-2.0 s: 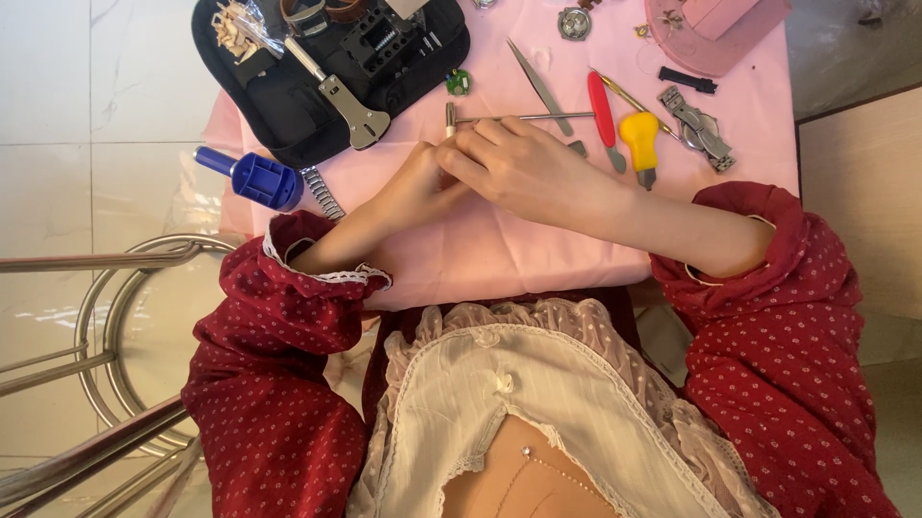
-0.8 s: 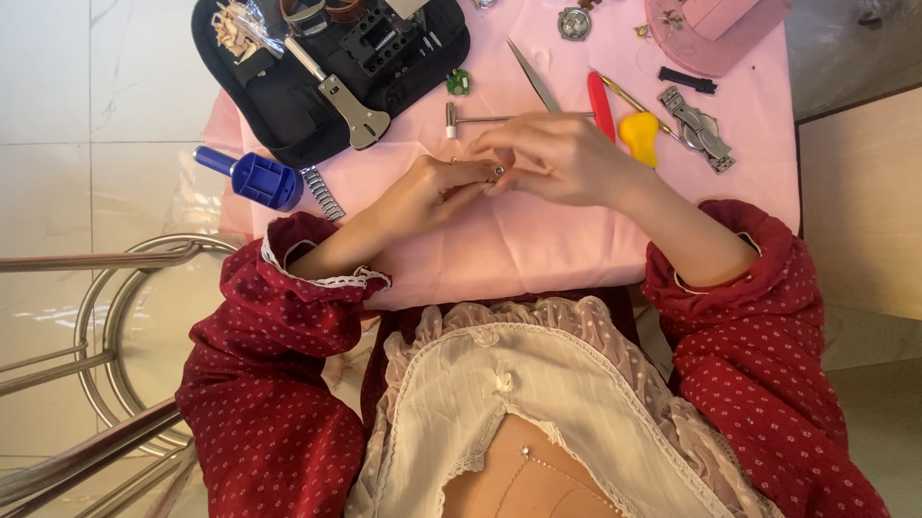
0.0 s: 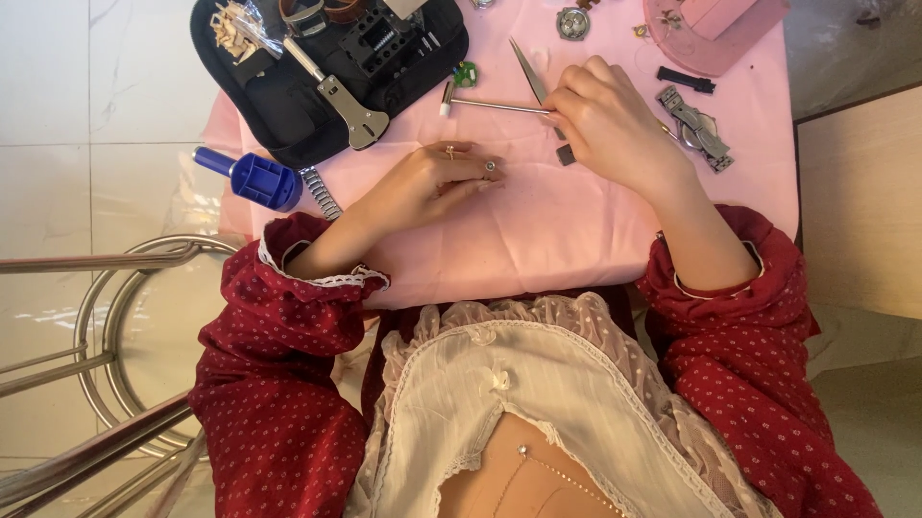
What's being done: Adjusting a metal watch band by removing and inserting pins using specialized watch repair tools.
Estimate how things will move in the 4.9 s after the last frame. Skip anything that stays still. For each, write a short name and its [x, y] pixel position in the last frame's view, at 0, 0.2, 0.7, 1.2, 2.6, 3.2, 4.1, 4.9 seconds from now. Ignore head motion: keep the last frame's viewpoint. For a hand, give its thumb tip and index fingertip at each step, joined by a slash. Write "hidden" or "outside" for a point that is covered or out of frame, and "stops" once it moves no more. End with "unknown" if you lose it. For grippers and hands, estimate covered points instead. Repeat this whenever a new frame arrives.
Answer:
small watch hammer with white tip: [507, 107] [511, 111] [582, 136] [562, 158] [602, 159] [557, 166] [563, 167] [573, 168]
left hand: [488, 188]/[505, 178] [488, 185]/[503, 178] [491, 181]/[493, 186] [496, 180]/[490, 190] [494, 184]/[499, 185] stops
right hand: [548, 116]/[548, 105] [575, 104]/[565, 103] [640, 146]/[622, 158] [617, 159]/[607, 179] [630, 169]/[615, 197] [599, 166]/[576, 173] [606, 170]/[600, 199] [605, 173]/[606, 197]

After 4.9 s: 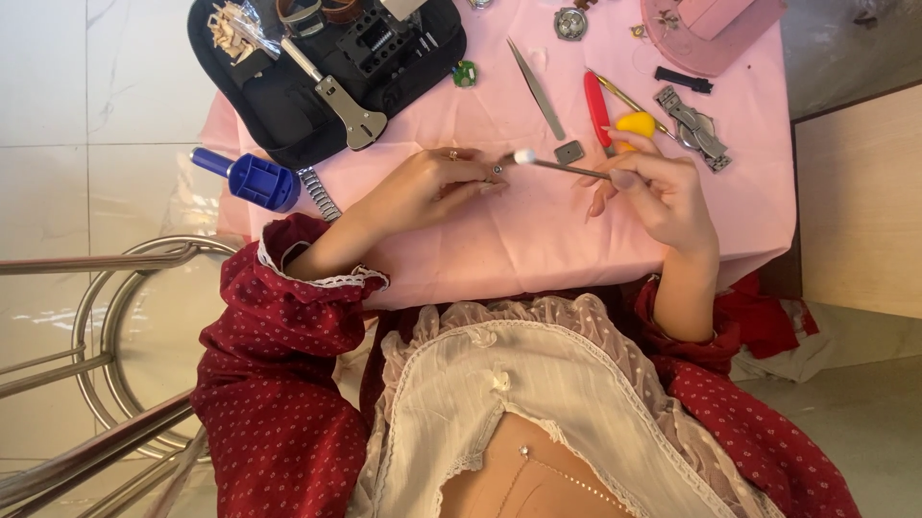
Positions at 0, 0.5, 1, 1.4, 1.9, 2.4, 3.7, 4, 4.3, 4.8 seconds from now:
small watch hammer with white tip: [571, 168] [576, 174] [595, 180] [562, 164] [563, 170] [563, 169] [588, 186] [564, 176] [573, 185] [571, 174]
right hand: [603, 174]/[604, 198] [610, 179]/[606, 207] [623, 181]/[612, 214] [600, 177]/[597, 207] [603, 180]/[599, 212] [602, 184]/[598, 210] [615, 184]/[607, 217] [605, 182]/[603, 212] [609, 188]/[603, 219] [612, 185]/[606, 216]

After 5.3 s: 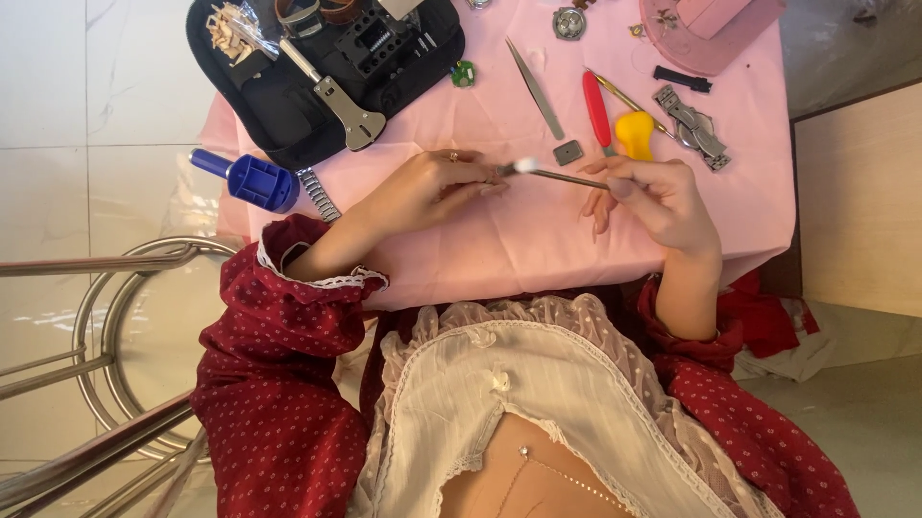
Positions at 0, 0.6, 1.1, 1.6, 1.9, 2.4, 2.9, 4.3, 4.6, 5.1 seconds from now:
small watch hammer with white tip: [572, 178] [556, 174] [589, 176] [555, 170] [556, 170] [562, 170] [561, 158] [568, 169] [555, 179] [571, 166]
right hand: [612, 184]/[606, 216] [600, 184]/[599, 211] [621, 179]/[610, 210] [590, 175]/[581, 197] [591, 174]/[583, 196] [601, 179]/[594, 210] [621, 166]/[606, 180] [628, 173]/[635, 209] [624, 176]/[637, 215] [635, 168]/[632, 198]

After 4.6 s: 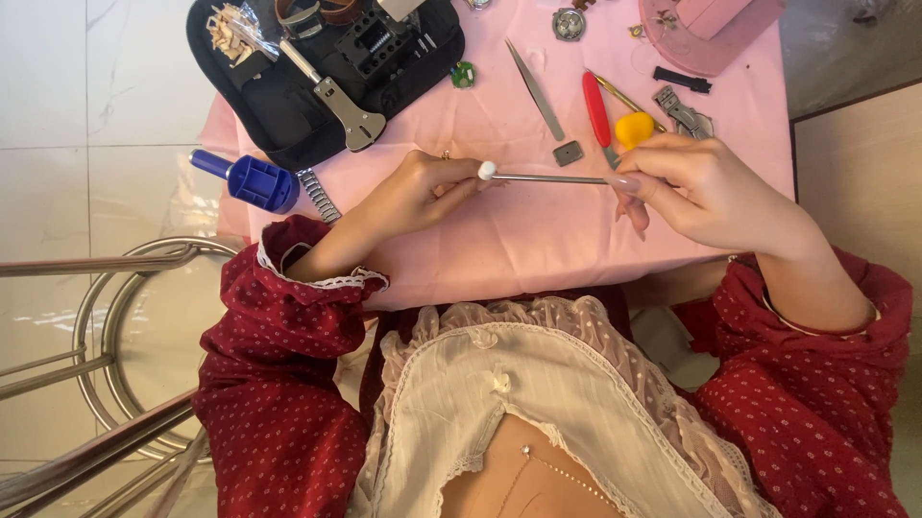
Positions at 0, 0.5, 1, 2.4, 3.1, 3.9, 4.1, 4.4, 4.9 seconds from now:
small watch hammer with white tip: [555, 178] [571, 165] [579, 171] [564, 168] [550, 199] [550, 196] [561, 205] [587, 172] [566, 172]
right hand: [624, 176]/[637, 214] [635, 167]/[632, 198] [639, 171]/[649, 211] [632, 185]/[632, 216] [613, 202]/[612, 237] [619, 213]/[622, 240] [627, 216]/[612, 228] [641, 195]/[635, 228] [633, 199]/[635, 228]

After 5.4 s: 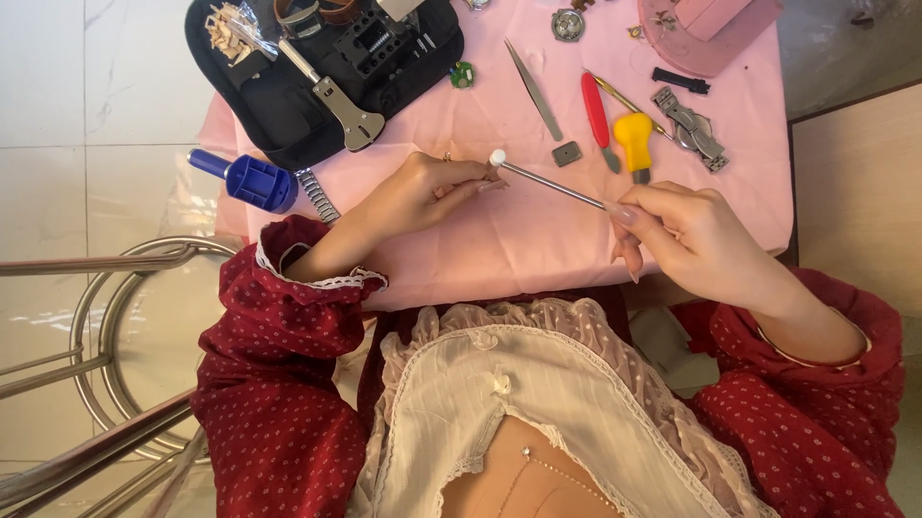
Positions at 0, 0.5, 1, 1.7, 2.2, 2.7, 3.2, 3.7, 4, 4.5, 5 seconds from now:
small watch hammer with white tip: [558, 187] [576, 190] [563, 181] [585, 180] [562, 187] [561, 193] [579, 188] [560, 188] [559, 193] [554, 204] [578, 189]
right hand: [618, 213]/[622, 246] [634, 211]/[626, 241] [627, 209]/[628, 240] [637, 211]/[633, 245] [625, 216]/[630, 248] [624, 217]/[630, 254] [632, 218]/[624, 247] [622, 217]/[627, 254] [624, 220]/[629, 255] [614, 226]/[625, 264] [630, 218]/[630, 250]

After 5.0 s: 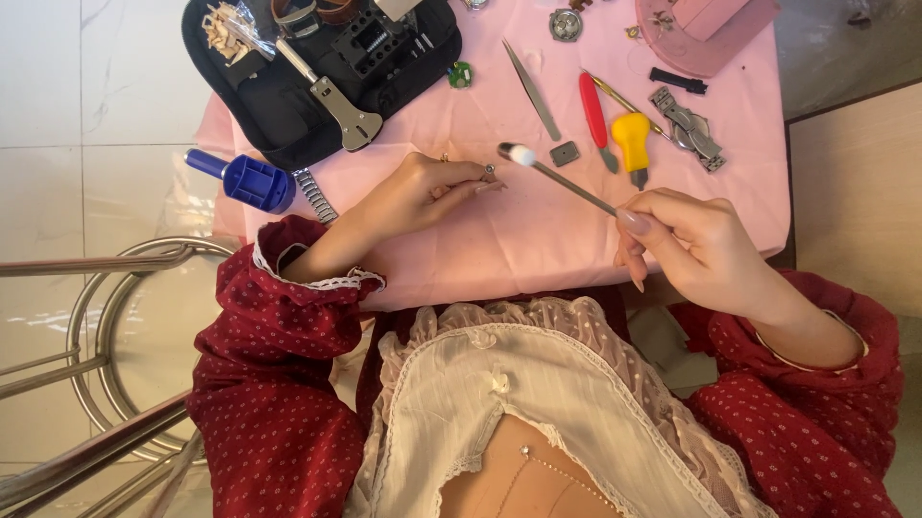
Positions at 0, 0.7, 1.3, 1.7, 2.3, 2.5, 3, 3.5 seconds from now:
small watch hammer with white tip: [576, 189] [555, 196] [549, 203] [544, 208] [540, 194] [538, 204] stops
small round metal watch part: [488, 171] [486, 174] [478, 177] [472, 179] [469, 179] hidden hidden hidden
left hand: [480, 191]/[498, 181] [481, 193]/[497, 186] [482, 189]/[482, 185] [484, 188]/[479, 185] [484, 188]/[483, 182] [484, 188]/[481, 182] [482, 186]/[483, 180] [473, 190]/[491, 175]
right hand: [628, 218]/[628, 250] [617, 226]/[633, 263] [616, 232]/[614, 268] [604, 229]/[605, 264] [604, 221]/[604, 261] [603, 228]/[603, 264] [597, 225]/[597, 264] [599, 224]/[609, 258]

